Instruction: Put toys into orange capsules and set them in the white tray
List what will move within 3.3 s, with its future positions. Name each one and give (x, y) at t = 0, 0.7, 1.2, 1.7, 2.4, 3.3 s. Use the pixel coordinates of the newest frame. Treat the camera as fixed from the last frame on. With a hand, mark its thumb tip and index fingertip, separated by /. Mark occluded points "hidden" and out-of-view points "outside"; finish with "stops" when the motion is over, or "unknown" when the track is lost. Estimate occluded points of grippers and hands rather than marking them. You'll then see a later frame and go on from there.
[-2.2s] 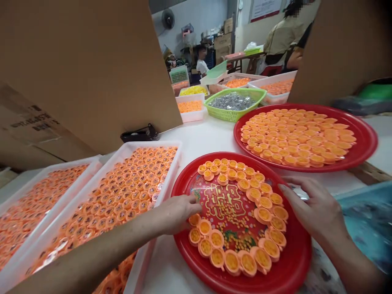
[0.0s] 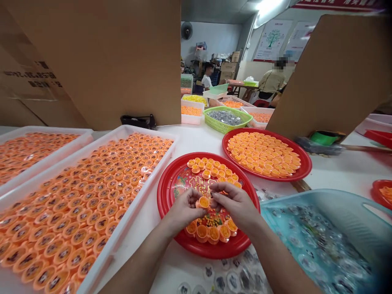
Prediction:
clear printed toy disc: (209, 193) (209, 202) (209, 204) (210, 206) (210, 205) (206, 196)
left hand: (211, 211)/(203, 200) (204, 196)/(205, 198) (205, 195)/(209, 200) (207, 196)/(209, 205) (209, 198)/(211, 201) (210, 203)/(210, 196)
right hand: (214, 194)/(211, 190) (213, 209)/(209, 199) (212, 208)/(205, 197) (215, 211)/(208, 200) (213, 211)/(209, 202) (212, 203)/(209, 198)

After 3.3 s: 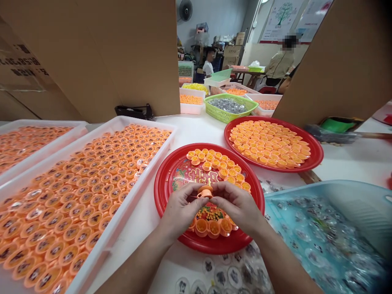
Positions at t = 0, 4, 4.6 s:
left hand: (209, 197)/(210, 190) (130, 128)/(132, 127) (188, 197)/(185, 194)

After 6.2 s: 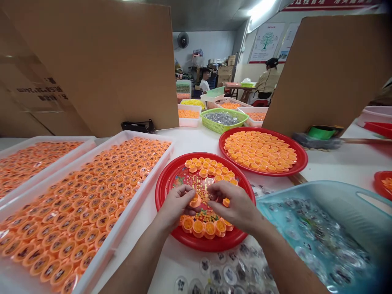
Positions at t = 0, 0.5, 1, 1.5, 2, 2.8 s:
orange capsule: (195, 201) (200, 197) (200, 199) (202, 200) (207, 202) (201, 200)
clear printed toy disc: (211, 195) (200, 193) (201, 195) (202, 196) (206, 199) (200, 196)
left hand: (198, 189)/(195, 195) (197, 192)/(198, 191) (196, 191)/(200, 189) (199, 192)/(202, 193) (204, 196)/(204, 195) (200, 191)/(204, 191)
right hand: (213, 201)/(211, 196) (204, 201)/(200, 193) (206, 201)/(201, 190) (208, 200)/(201, 190) (209, 203)/(206, 196) (205, 200)/(198, 195)

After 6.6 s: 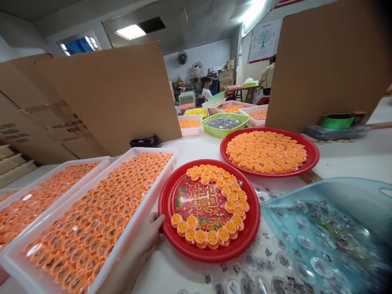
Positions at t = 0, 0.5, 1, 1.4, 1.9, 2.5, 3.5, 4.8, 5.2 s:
orange capsule: (176, 220) (176, 220) (176, 220) (176, 220) (207, 241) (203, 224) (197, 212) (202, 215) (202, 217)
clear printed toy disc: hidden hidden hidden hidden hidden (255, 198) hidden (199, 211) (199, 213)
left hand: (169, 215)/(165, 220) (189, 248)/(186, 243) (189, 260)/(186, 267) (198, 248)/(202, 235) (205, 250)/(210, 239) (211, 232)/(208, 219) (196, 208)/(198, 203) (197, 212)/(201, 205) (198, 212)/(202, 207)

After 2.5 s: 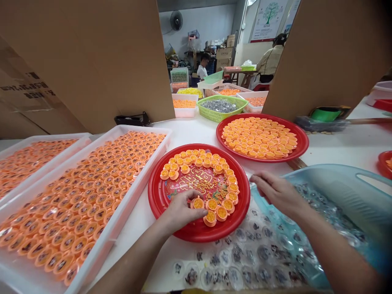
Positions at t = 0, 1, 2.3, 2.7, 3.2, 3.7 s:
orange capsule: (198, 204) (177, 185) (179, 187) (178, 188) (179, 187) (184, 186)
clear printed toy disc: (251, 180) hidden (198, 193) (198, 195) (196, 195) (195, 189)
left hand: (208, 211)/(204, 199) (193, 190)/(195, 185) (196, 193)/(198, 187) (196, 193)/(199, 189) (194, 190)/(200, 188) (198, 196)/(197, 190)
right hand: (252, 177)/(250, 183) (201, 198)/(189, 188) (202, 198)/(198, 192) (204, 197)/(197, 192) (200, 199)/(196, 194) (199, 195)/(199, 194)

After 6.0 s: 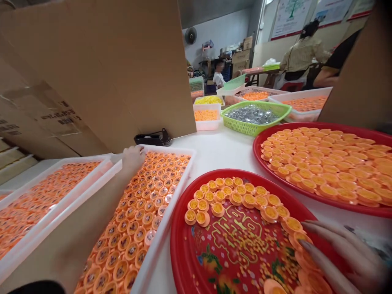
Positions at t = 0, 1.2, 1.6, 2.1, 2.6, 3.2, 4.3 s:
orange capsule: (274, 287) (238, 245) (263, 262) (252, 260) (264, 269) (267, 281) (274, 276)
clear printed toy disc: hidden hidden (353, 279) (267, 279) (275, 281) (279, 292) (288, 290)
left hand: (160, 153)/(159, 150) (252, 261)/(249, 252) (282, 293)/(276, 269) (275, 288)/(265, 264) outside/(287, 268) outside outside/(288, 292)

